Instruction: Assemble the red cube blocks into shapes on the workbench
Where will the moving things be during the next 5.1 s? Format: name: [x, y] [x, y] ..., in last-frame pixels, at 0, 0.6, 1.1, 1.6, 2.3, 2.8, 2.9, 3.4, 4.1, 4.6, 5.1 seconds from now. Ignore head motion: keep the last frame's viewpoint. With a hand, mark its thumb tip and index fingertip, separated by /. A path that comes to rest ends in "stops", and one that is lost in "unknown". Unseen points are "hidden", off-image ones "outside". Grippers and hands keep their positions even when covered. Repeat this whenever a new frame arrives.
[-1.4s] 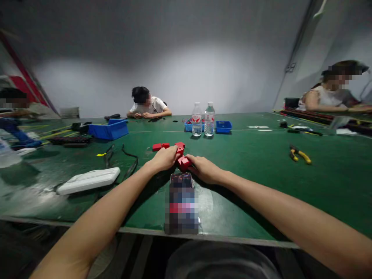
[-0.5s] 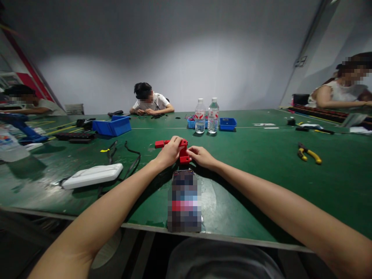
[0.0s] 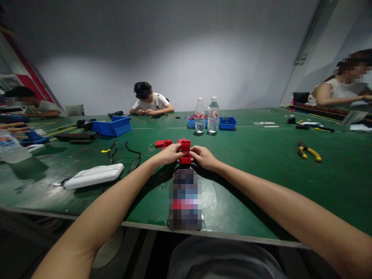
left hand: [190, 154]/[189, 150] [189, 155]/[191, 155] [186, 152]/[186, 156] [186, 153]/[186, 157] [185, 152]/[184, 157] stops

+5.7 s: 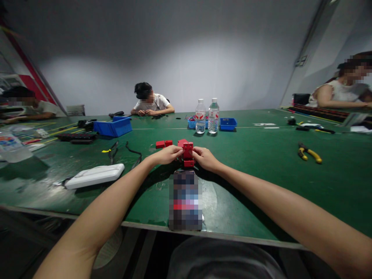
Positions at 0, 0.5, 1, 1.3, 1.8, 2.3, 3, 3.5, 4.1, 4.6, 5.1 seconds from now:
red cube block: [181, 143] [181, 143] [181, 143] [181, 143] [181, 143] [188, 146] [196, 151] [193, 154] [195, 151] [196, 152] [197, 148]
left hand: [187, 153]/[183, 159] [186, 152]/[183, 159] [186, 152]/[184, 159] [186, 152]/[183, 159] [180, 148]/[180, 149] [184, 160]/[188, 148] [188, 151]/[187, 149] stops
right hand: [189, 151]/[184, 153] [190, 152]/[185, 153] [190, 152]/[185, 154] [190, 152]/[186, 154] [189, 153]/[185, 154] [188, 155]/[185, 160] [195, 151]/[192, 148] [190, 160]/[189, 154] [190, 155]/[194, 147] [191, 148]/[196, 156] [196, 148]/[196, 149]

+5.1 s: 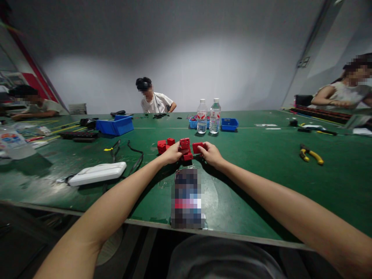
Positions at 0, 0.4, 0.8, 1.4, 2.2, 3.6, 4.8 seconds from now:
right hand: [198, 147]/[198, 148] [198, 145]/[197, 145] [195, 149]/[199, 149] [196, 146]/[199, 147] [194, 152]/[197, 147] [196, 154]/[199, 149] [202, 140]/[202, 144]

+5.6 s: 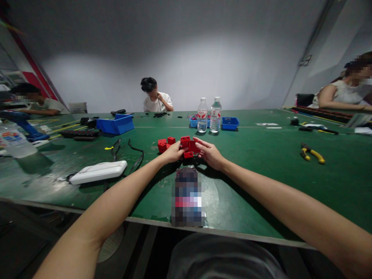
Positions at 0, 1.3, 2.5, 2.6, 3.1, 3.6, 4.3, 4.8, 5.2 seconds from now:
right hand: [195, 145]/[192, 138] [195, 145]/[193, 155] [197, 143]/[192, 152] [196, 145]/[191, 152] [192, 149]/[187, 149] [193, 147]/[188, 151] [190, 150]/[189, 151] [191, 148]/[188, 151] [190, 147]/[192, 142]

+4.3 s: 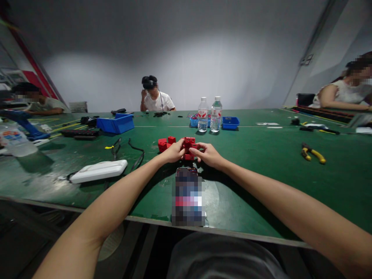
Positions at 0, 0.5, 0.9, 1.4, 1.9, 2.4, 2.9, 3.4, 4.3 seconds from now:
left hand: [188, 149]/[189, 144] [188, 149]/[190, 145] [190, 150]/[191, 145] [194, 149]/[193, 147] [193, 147]/[192, 150] [185, 154]/[186, 148] [180, 135]/[182, 139] [186, 134]/[197, 146] [193, 140]/[192, 144]
right hand: [190, 149]/[189, 151] [191, 147]/[188, 150] [190, 147]/[192, 141] [188, 156]/[188, 144] [188, 154]/[185, 146] [190, 149]/[187, 144] [189, 152]/[189, 148] [188, 154]/[188, 147] [194, 150]/[197, 144]

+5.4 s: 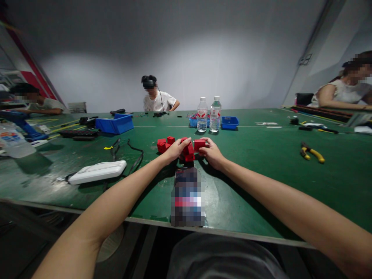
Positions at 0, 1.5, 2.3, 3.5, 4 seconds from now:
right hand: [198, 149]/[200, 141] [194, 147]/[197, 142] [201, 152]/[197, 148] [196, 144]/[198, 146] [199, 143]/[200, 142]

